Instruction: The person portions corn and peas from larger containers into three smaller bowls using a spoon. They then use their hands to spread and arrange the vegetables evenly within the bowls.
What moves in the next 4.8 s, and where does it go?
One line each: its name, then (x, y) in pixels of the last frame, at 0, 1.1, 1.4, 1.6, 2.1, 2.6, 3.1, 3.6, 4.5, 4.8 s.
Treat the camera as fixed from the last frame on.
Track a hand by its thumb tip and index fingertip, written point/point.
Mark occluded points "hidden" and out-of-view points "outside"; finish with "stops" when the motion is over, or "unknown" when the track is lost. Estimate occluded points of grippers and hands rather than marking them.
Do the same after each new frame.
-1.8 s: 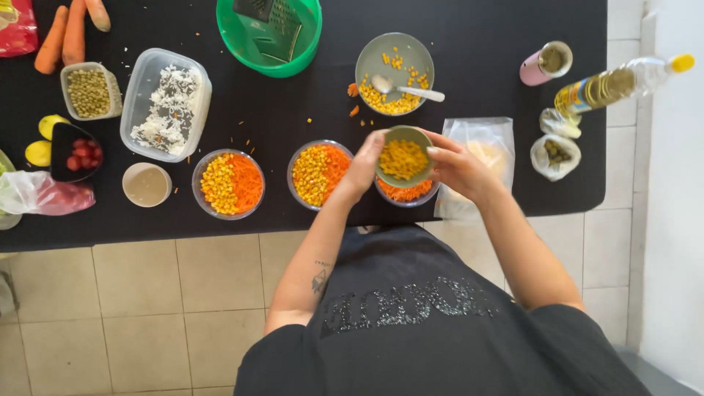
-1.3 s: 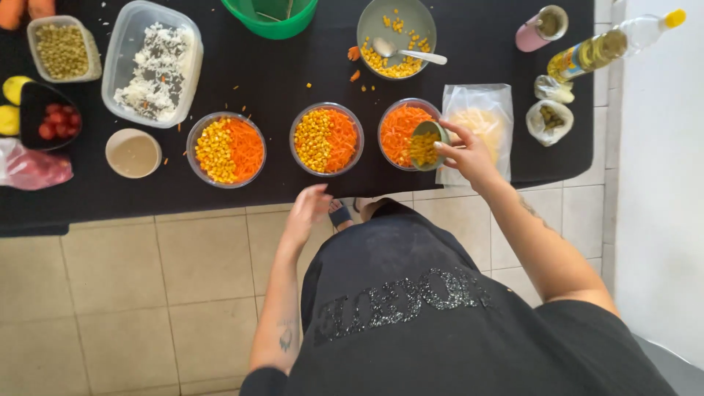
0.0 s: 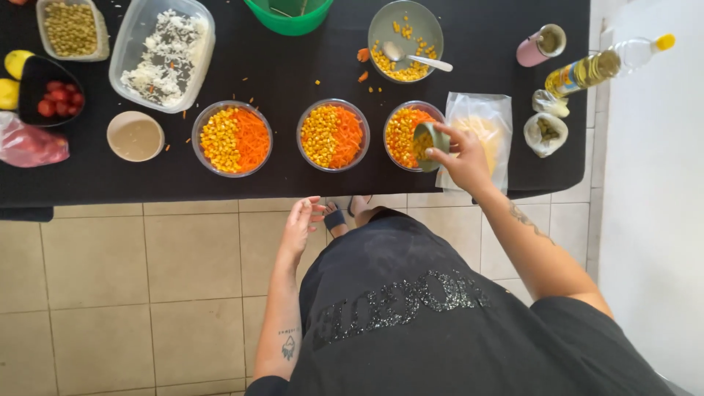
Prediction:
small green cup: (431, 146) (423, 129) (436, 124) (447, 130) (502, 129) (503, 123) (433, 125) (425, 128) (490, 130) (492, 129)
left hand: (307, 200)/(318, 198) (316, 203)/(322, 201) (338, 196)/(341, 193) (381, 171)/(381, 166) (407, 125)/(416, 118) (410, 117)/(419, 112) (417, 144)/(422, 137) (408, 145)/(413, 137) (413, 161)/(416, 138) (416, 150)/(413, 120)
right hand: (429, 152)/(438, 123) (415, 147)/(422, 118) (435, 132)/(454, 105) (461, 137)/(475, 121) (509, 146)/(535, 126) (508, 140)/(534, 120) (432, 142)/(448, 114) (424, 149)/(433, 120) (494, 147)/(519, 125) (498, 145)/(522, 125)

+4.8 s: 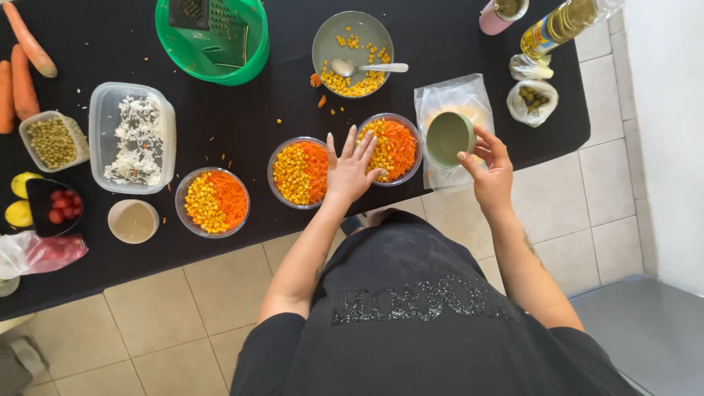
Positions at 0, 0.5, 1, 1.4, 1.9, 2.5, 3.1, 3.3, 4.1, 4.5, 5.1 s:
small green cup: (450, 139) (426, 141) (419, 148) (392, 165) (398, 152) (297, 272) (226, 343) (187, 376) outside outside outside
metal spoon: (367, 67) (367, 67) (367, 67) (367, 67) (367, 67) (362, 71) (350, 70) (263, 134) (29, 125) (43, 133) (31, 143)
left hand: (385, 171)/(375, 140) (374, 199)/(369, 176) (314, 185)/(296, 163) (384, 197)/(398, 172) (367, 193)/(353, 173) (270, 280)/(276, 268) (200, 369)/(211, 344) outside/(174, 374) outside outside outside
right hand: (460, 154)/(480, 126) (440, 153)/(455, 127) (438, 159)/(451, 135) (407, 175)/(416, 146) (419, 159)/(425, 143) (381, 83)/(391, 67) (370, 91)/(370, 87) (284, 158)/(286, 150) (43, 137)/(17, 126) (54, 148)/(42, 138) (33, 157)/(28, 144)

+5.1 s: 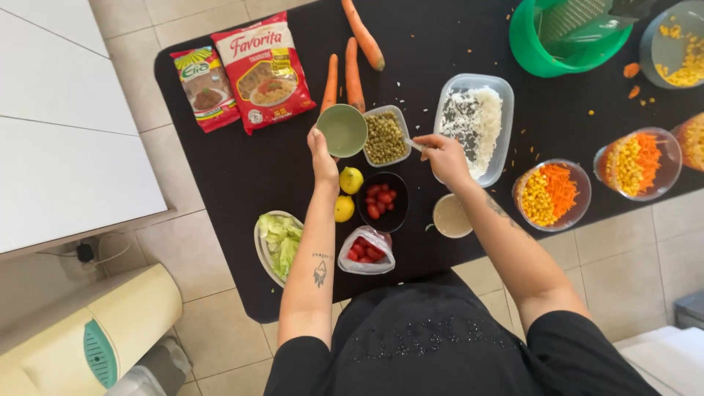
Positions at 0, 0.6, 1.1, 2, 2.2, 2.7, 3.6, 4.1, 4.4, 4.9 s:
small green cup: (341, 131) (356, 130) (356, 127) (353, 133) (358, 135) (344, 141) (696, 233) (652, 221) (614, 215) (597, 210)
metal spoon: (406, 140) (382, 125) (400, 133) (391, 134) (378, 129) (394, 138) (406, 144) stops
clear bowl of carrot and corn: (552, 195) (552, 195) (552, 195) (552, 195) (552, 195) (552, 195) (549, 189) (537, 199) (545, 197) (545, 197)
left hand: (313, 130)/(317, 121) (328, 129)/(333, 121) (326, 128)/(328, 129) (325, 130)/(328, 125) (329, 129)/(332, 125) (315, 140)/(318, 133) (540, 162)/(534, 161) (539, 232)/(544, 236) (560, 248)/(554, 256) (505, 261)/(504, 265)
right hand: (426, 153)/(414, 140) (413, 152)/(396, 136) (427, 155)/(412, 142) (419, 156)/(403, 140) (409, 158)/(390, 142) (419, 158)/(407, 147) outside (681, 233)/(677, 207) (630, 223)/(634, 194) (606, 215)/(615, 185)

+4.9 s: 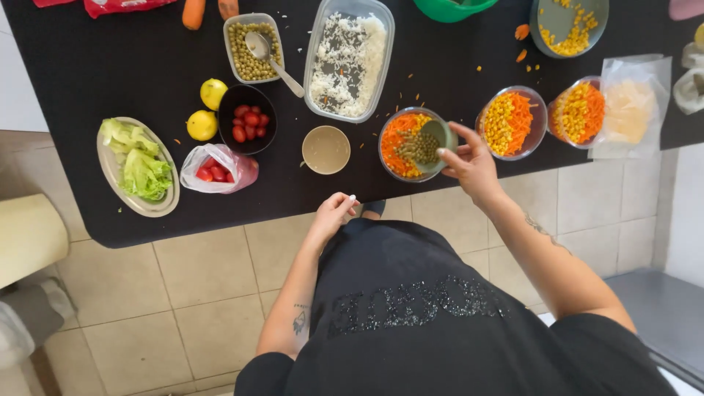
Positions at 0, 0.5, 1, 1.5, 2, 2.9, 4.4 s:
small green cup: (433, 146) (417, 137) (417, 163) (431, 144) (486, 155) (509, 165) (170, 104)
metal spoon: (274, 64) (274, 64) (274, 64) (274, 64) (274, 64) (274, 64) (263, 54)
left hand: (355, 198)/(357, 204) (346, 192)/(349, 199) (344, 196)/(347, 201) (350, 194)/(350, 195) (410, 187)/(410, 153) (426, 166)/(423, 125) (122, 99)/(145, 93)
right hand: (439, 151)/(452, 122) (422, 142)/(438, 115) (418, 181)/(422, 149) (429, 162)/(444, 130) (501, 174)/(525, 154) (525, 183)/(547, 166) (278, 82)/(278, 65)

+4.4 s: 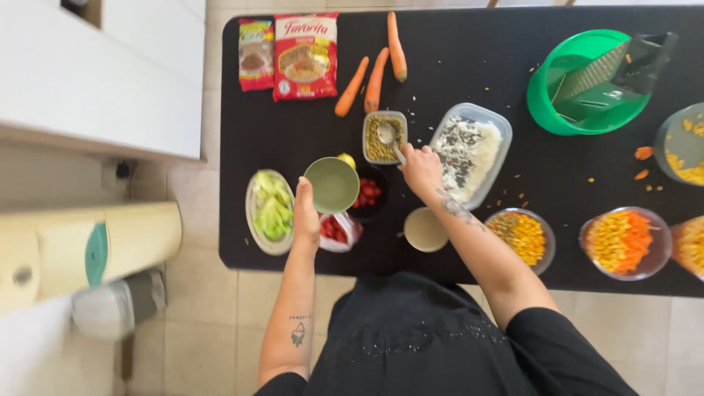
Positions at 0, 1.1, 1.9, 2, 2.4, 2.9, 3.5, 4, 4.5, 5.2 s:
small green cup: (331, 185) (329, 124) (318, 128) stops
metal spoon: (394, 144) (400, 132) (366, 129) (356, 142) (295, 130) (294, 136) (304, 131) (321, 128) (282, 118) (299, 141)
square plastic container of peas: (385, 137) (385, 137) (354, 141) (336, 153) (286, 150) (277, 130) (284, 128) (262, 128) (276, 135) (276, 126)
left hand: (305, 179)/(313, 172) (323, 116)/(302, 106) (330, 141)/(330, 147) (315, 154)/(315, 160) (260, 149)/(259, 141) (250, 121)/(253, 115) (257, 122)/(259, 113) (235, 124)/(236, 116) (248, 124)/(255, 114) (247, 119)/(251, 109)
right hand: (402, 169)/(407, 156) (420, 147)/(413, 138) (394, 149)/(382, 139) (384, 154)/(372, 147) (322, 131)/(305, 130) (302, 134)/(293, 132) (317, 133)/(306, 126) (330, 142)/(321, 132) (294, 123)/(282, 118) (303, 139)/(293, 135)

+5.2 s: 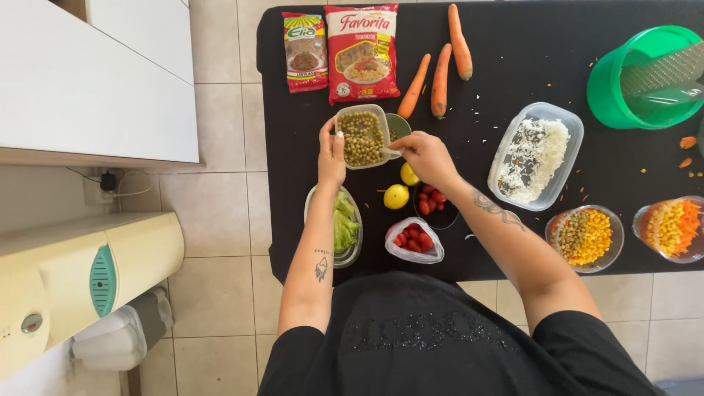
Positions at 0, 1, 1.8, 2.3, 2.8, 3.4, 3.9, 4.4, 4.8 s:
small green cup: (395, 133) (395, 133) (395, 133) (395, 133) (388, 135) (454, 133) (689, 324) outside outside
metal spoon: (385, 151) (405, 133) (364, 159) (405, 131) (357, 157) stops
square plastic container of peas: (362, 136) (331, 146) (347, 149) (339, 149) stops
left hand: (339, 132)/(333, 118) (308, 147)/(302, 135) (323, 143)/(319, 131) (318, 144)/(312, 133) (325, 158)/(321, 149) outside outside outside (702, 201)/(703, 194)
right hand: (401, 151)/(391, 147) (430, 153)/(416, 140) (385, 162)/(373, 157) (435, 157)/(419, 142) (390, 145)/(392, 134) (476, 146)/(478, 132) (701, 353)/outside outside outside

